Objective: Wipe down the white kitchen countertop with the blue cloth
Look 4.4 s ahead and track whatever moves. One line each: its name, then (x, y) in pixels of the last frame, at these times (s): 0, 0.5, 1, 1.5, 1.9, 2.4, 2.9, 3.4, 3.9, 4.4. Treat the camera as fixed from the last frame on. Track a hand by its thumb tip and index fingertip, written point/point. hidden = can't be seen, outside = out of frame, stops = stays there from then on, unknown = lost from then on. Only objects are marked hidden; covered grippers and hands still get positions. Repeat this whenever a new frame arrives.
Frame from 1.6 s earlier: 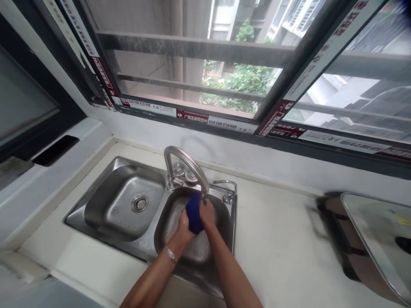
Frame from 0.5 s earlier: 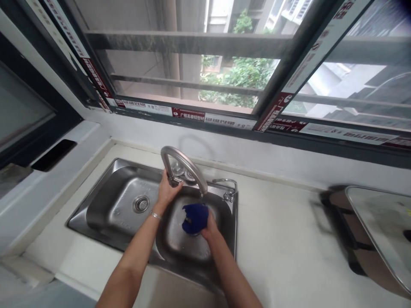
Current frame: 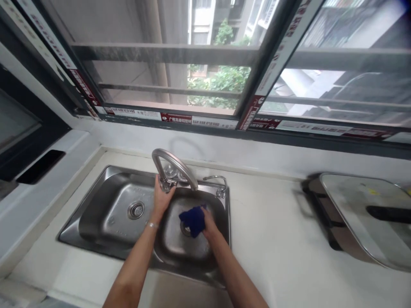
blue cloth: (193, 221) (197, 246) (245, 297) hidden hidden hidden outside outside hidden hidden
left hand: (175, 188)/(160, 177) (190, 229)/(188, 226) (235, 282)/(232, 260) outside unknown
right hand: (200, 205)/(198, 209) (207, 247)/(209, 235) outside/(283, 306) outside unknown

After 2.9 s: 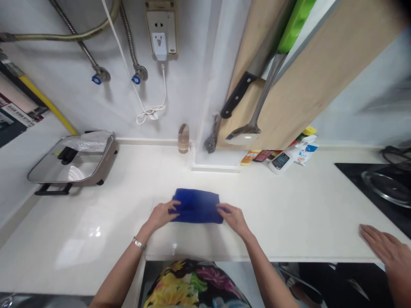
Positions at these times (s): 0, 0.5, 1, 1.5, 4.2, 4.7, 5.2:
blue cloth: (196, 206) (194, 206) (250, 210) (271, 185) (295, 177) (321, 203) (287, 231)
left hand: (177, 214)/(179, 204) (160, 191)/(156, 181) stops
right hand: (220, 209)/(217, 206) (180, 215)/(185, 200) (242, 216)/(243, 204) (257, 177)/(267, 175) (287, 172)/(291, 165) (312, 194)/(323, 191) (277, 222)/(291, 212)

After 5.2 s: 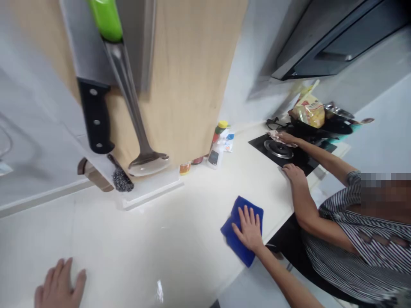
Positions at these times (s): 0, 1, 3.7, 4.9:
blue cloth: (243, 229) (202, 184) (199, 216) (106, 275)
right hand: (234, 224)/(240, 208) (195, 183)/(194, 173) (189, 210)/(201, 199) (197, 265)/(196, 246)

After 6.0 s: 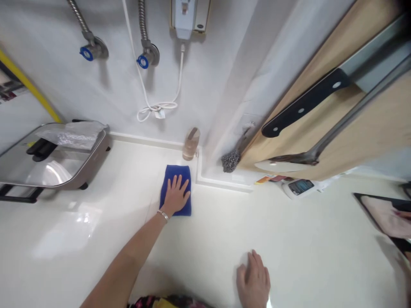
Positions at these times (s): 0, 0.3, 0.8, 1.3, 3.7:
blue cloth: (176, 190) (181, 178) (182, 202) (195, 248) (85, 222)
left hand: (188, 192)/(188, 180) (193, 181)/(193, 170) (195, 209)/(193, 193) (211, 263)/(209, 237) (102, 213)/(88, 204)

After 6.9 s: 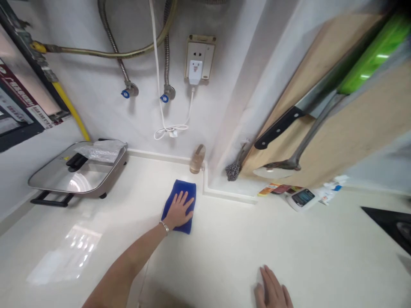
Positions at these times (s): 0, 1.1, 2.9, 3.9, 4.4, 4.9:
blue cloth: (180, 206) (191, 195) (166, 178) (129, 192) (146, 234) (177, 225)
left hand: (192, 213)/(193, 199) (201, 198)/(201, 188) (174, 179)/(176, 172) (140, 190)/(135, 182) (159, 233)/(155, 217) (191, 229)/(186, 211)

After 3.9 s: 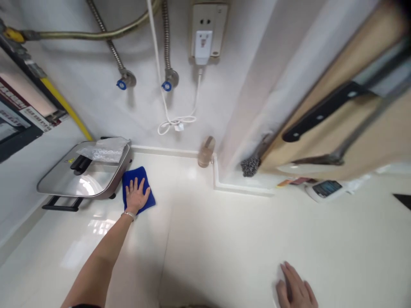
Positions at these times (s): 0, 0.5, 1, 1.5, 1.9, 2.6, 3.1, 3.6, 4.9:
blue cloth: (137, 191) (159, 233) (190, 223) (237, 224) (275, 225) (275, 264) (253, 258) (298, 279) (145, 275)
left hand: (148, 189)/(142, 180) (172, 232)/(166, 215) (204, 226)/(198, 208) (251, 233)/(246, 213) (292, 242)/(293, 222) (278, 293)/(292, 277) (238, 280)/(243, 261) (277, 296)/(283, 278) outside
right hand: (280, 288)/(282, 268) (283, 285)/(285, 268) (284, 285)/(285, 268) (289, 287)/(287, 268) (290, 286)/(289, 269) (298, 272)/(294, 255) (268, 267)/(262, 248) (317, 302)/(317, 279) (134, 292)/(126, 270)

